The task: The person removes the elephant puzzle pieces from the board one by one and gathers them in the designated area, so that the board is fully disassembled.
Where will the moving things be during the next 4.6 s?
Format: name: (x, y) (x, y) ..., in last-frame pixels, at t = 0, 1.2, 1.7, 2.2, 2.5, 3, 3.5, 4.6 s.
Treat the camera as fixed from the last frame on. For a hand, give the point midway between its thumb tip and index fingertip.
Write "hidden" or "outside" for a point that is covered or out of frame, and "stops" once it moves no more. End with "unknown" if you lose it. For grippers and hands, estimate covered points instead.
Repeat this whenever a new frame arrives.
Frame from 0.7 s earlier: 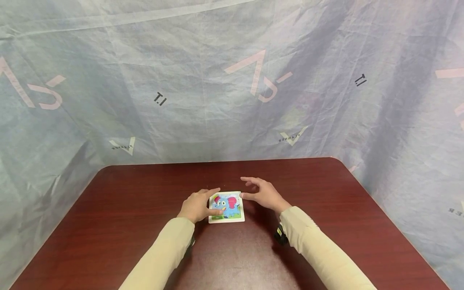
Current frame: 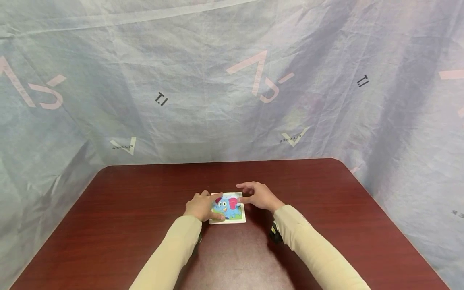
white and pink corner puzzle piece: (236, 199) (236, 199) (236, 199) (236, 198) (236, 198) (236, 199) (238, 197) (248, 193)
right hand: (240, 194) (238, 199) (239, 200) (239, 199) (239, 199) (240, 199) (242, 197) (252, 194)

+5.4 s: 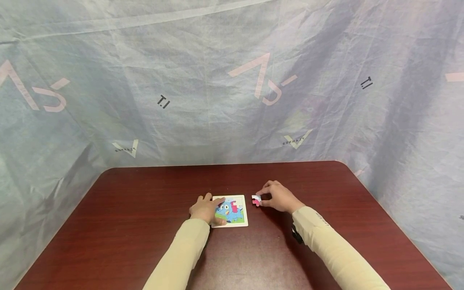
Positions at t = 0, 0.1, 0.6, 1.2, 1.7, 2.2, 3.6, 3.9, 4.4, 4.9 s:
right hand: (261, 200) (261, 201) (261, 201) (261, 199) (262, 199) (256, 200) (243, 208) stops

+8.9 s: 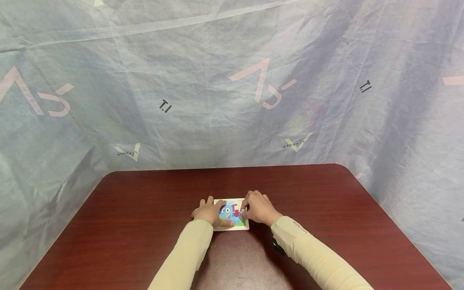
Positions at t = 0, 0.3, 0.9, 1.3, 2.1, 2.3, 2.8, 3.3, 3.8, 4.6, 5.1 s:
pink and blue edge puzzle piece: (239, 213) (240, 212) (239, 211) (240, 207) (240, 214) (240, 214) (246, 205) (257, 200) (267, 199) (272, 203) (271, 203)
right hand: (244, 217) (245, 217) (246, 213) (247, 208) (245, 218) (245, 217) (252, 207) (263, 202) (273, 200) (277, 205) (276, 205)

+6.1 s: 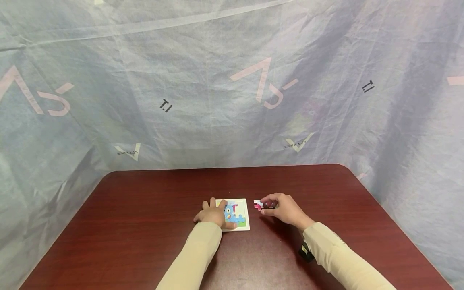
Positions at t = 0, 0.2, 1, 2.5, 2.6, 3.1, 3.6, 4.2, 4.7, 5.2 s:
right hand: (264, 208) (260, 208) (246, 217) (245, 221) (246, 222) (246, 222) (246, 223) (248, 221) (246, 218) (247, 217)

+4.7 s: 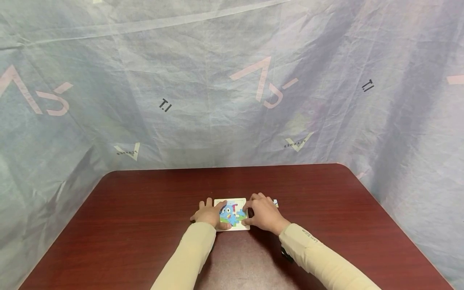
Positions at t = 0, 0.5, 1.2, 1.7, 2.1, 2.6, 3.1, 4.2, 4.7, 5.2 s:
blue and green corner puzzle piece: (241, 216) (242, 215) (250, 205) (260, 201) (270, 199) (281, 198) (287, 202) (287, 203) hidden hidden
right hand: (246, 218) (246, 217) (255, 207) (265, 203) (275, 200) (286, 201) (291, 204) (286, 200) (271, 199) (259, 204)

